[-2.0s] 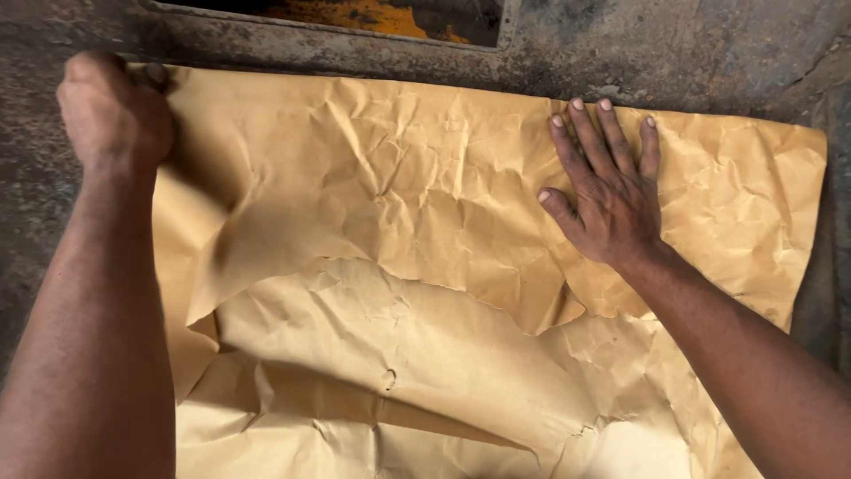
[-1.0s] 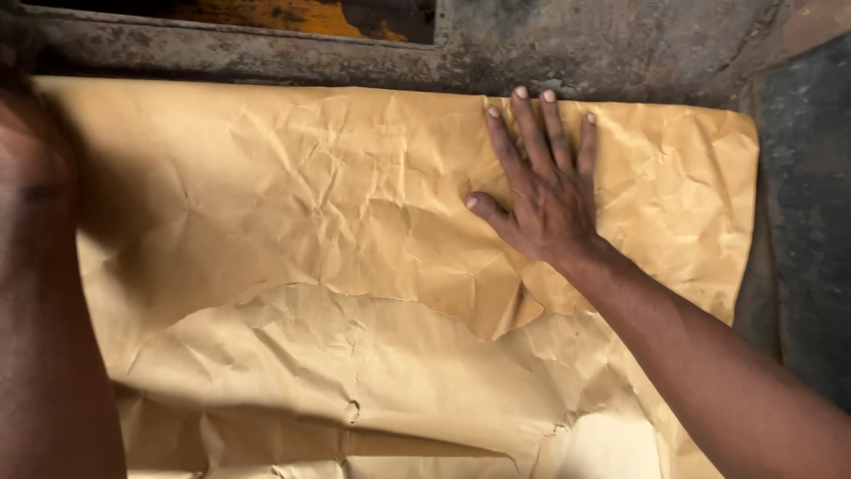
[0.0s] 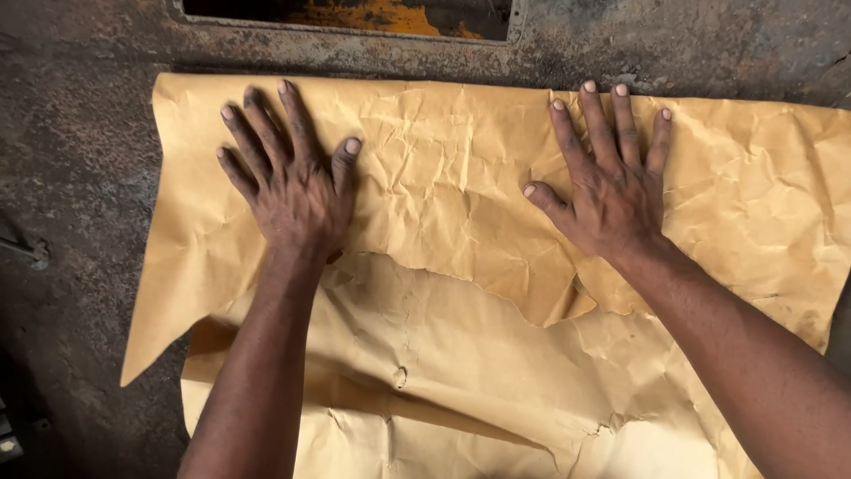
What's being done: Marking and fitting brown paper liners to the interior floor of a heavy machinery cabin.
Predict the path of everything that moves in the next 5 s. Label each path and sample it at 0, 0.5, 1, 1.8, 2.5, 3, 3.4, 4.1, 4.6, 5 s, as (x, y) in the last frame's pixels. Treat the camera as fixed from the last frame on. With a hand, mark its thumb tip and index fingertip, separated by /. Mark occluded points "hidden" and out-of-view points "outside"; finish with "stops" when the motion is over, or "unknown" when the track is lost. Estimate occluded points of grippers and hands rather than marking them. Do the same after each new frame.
large brown paper sheet: (472, 313) (480, 310) (493, 312) (476, 309) (473, 311) (507, 307) (508, 303) (480, 313) (470, 318) (474, 331)
left hand: (355, 142)/(283, 87) (354, 118)/(248, 67) (306, 94)/(204, 89) (382, 139)/(349, 74) (468, 163)/(437, 94) (492, 170)/(454, 103) (490, 163)/(449, 101) (477, 167)/(442, 99) (310, 168)/(246, 109) (462, 182)/(426, 114)
right hand: (527, 192)/(558, 105) (528, 189)/(561, 103) (525, 192)/(558, 101) (526, 184)/(566, 94) (527, 187)/(571, 96) (553, 185)/(590, 107) (658, 158)/(731, 89) (568, 181)/(595, 111) (688, 169)/(761, 88) (695, 174)/(763, 96)

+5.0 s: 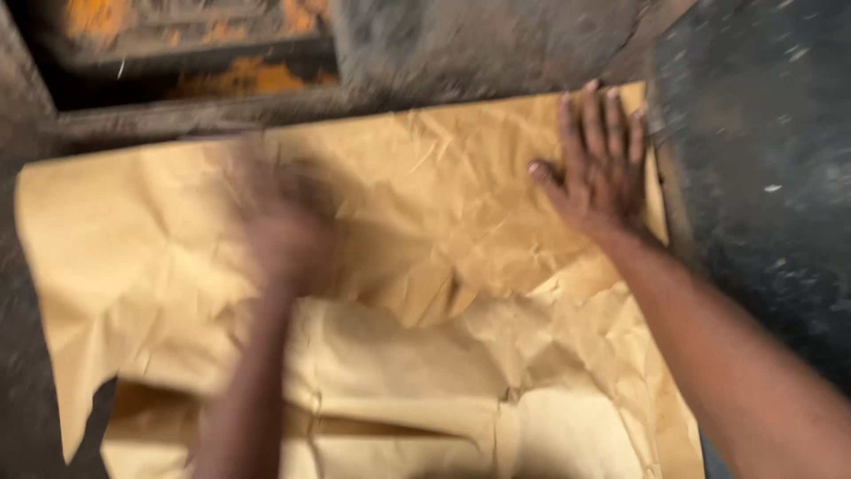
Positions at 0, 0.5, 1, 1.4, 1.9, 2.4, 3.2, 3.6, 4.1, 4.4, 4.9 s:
large brown paper sheet: (372, 333) (373, 337) (364, 343) (383, 345) (382, 337) (385, 330) (441, 300) (411, 324) (422, 311) (450, 324) (414, 348)
left hand: (338, 195)/(296, 138) (487, 173)/(460, 116) (398, 178)/(345, 119) (283, 184)/(210, 136) (167, 177)/(78, 144) (429, 193)/(394, 134) (469, 180)/(433, 135) (460, 182)/(424, 132) (496, 331)/(472, 274) (523, 357)/(493, 294) (502, 351)/(481, 290)
right hand: (533, 163)/(569, 95) (542, 166)/(569, 105) (540, 173)/(563, 115) (541, 182)/(567, 126) (545, 184)/(572, 127) (532, 180)/(557, 123) (548, 177)/(582, 124) (512, 257)/(523, 195) (526, 273)/(541, 218) (549, 340)/(581, 282) (555, 423)/(569, 365)

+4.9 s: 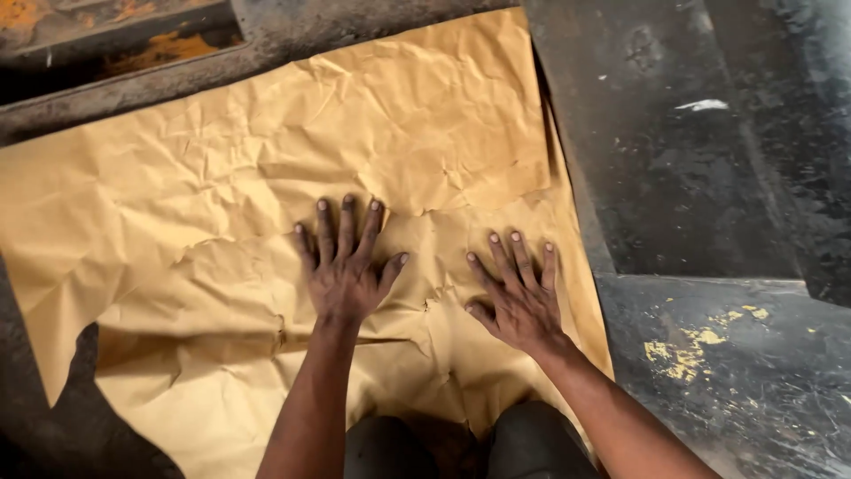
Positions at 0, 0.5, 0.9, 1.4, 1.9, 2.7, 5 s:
large brown paper sheet: (326, 266) (355, 283) (335, 299) (309, 297) (314, 259) (255, 255) (281, 277)
left hand: (404, 253)/(376, 203) (392, 265)/(358, 215) (339, 301)/(283, 270) (311, 315)/(257, 276) (256, 438)/(175, 450) (320, 230)/(266, 193) (339, 176)/(281, 127)
right hand: (466, 307)/(470, 255) (413, 352)/(401, 300) (409, 355)/(394, 303) (406, 315)/(401, 257) (372, 123)/(376, 57) (373, 138)/(381, 76) unknown

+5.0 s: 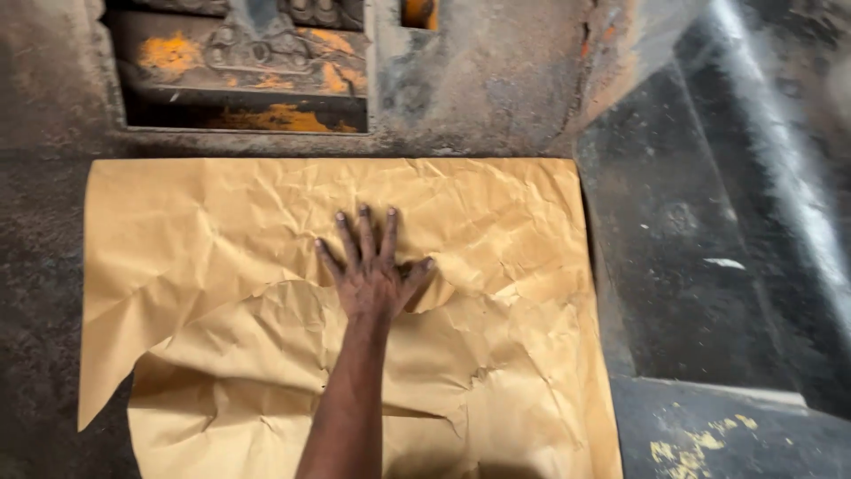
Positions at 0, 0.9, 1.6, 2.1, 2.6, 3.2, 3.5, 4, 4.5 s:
large brown paper sheet: (352, 339) (342, 319) (416, 347) (392, 367) (361, 397) (350, 397) (346, 400) (327, 406) (327, 450)
sledgehammer with steel handle: hidden (342, 169) (450, 230) stops
left hand: (434, 262)/(393, 210) (418, 253)/(378, 210) (345, 427)/(298, 402) outside outside outside outside outside/(183, 469) outside

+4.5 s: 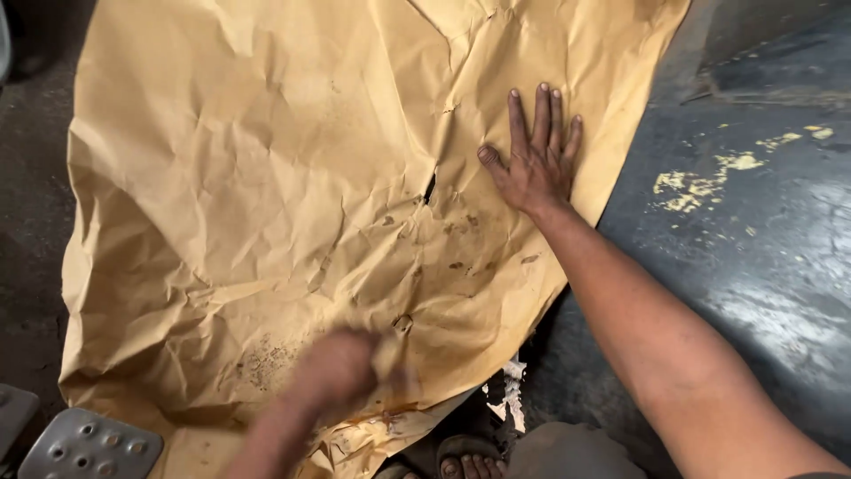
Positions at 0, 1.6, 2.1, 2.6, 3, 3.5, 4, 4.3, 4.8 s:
large brown paper sheet: (352, 193) (271, 196) (220, 131) (87, 151) (159, 154) (147, 131) (162, 134) (161, 138) (164, 160)
right hand: (478, 148)/(516, 91) (336, 142)/(361, 59) (203, 195)/(160, 108) (53, 330)/outside (106, 327)/(55, 288) (61, 336)/(14, 266) (58, 322)/(35, 248) (97, 334)/(53, 296) (179, 383)/(144, 373)

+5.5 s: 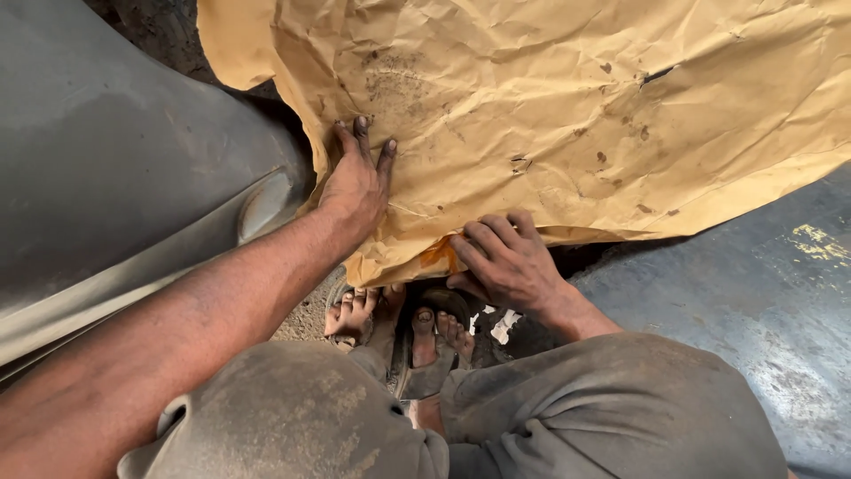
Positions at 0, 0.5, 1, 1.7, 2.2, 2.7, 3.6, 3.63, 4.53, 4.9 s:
large brown paper sheet: (532, 120) (522, 142) (479, 200) (493, 210) (537, 191) (614, 172) (581, 135) (581, 135) (637, 154) (637, 154)
left hand: (356, 214)/(390, 159) (353, 266)/(368, 221) (359, 413)/(358, 356) (518, 253)/(470, 202) (571, 134)/(536, 74) (586, 130)/(547, 79) (705, 122)/(687, 61) (723, 113)/(712, 51) (733, 119)/(736, 85) (717, 121)/(721, 86)
right hand: (449, 284)/(455, 234) (473, 381)/(452, 359) (522, 262)/(526, 229) (546, 267)/(556, 199) (588, 289)/(590, 231) (630, 276)/(631, 221) (670, 201)/(688, 153) (673, 200)/(692, 153) (736, 183)/(739, 147) (754, 166)/(748, 134)

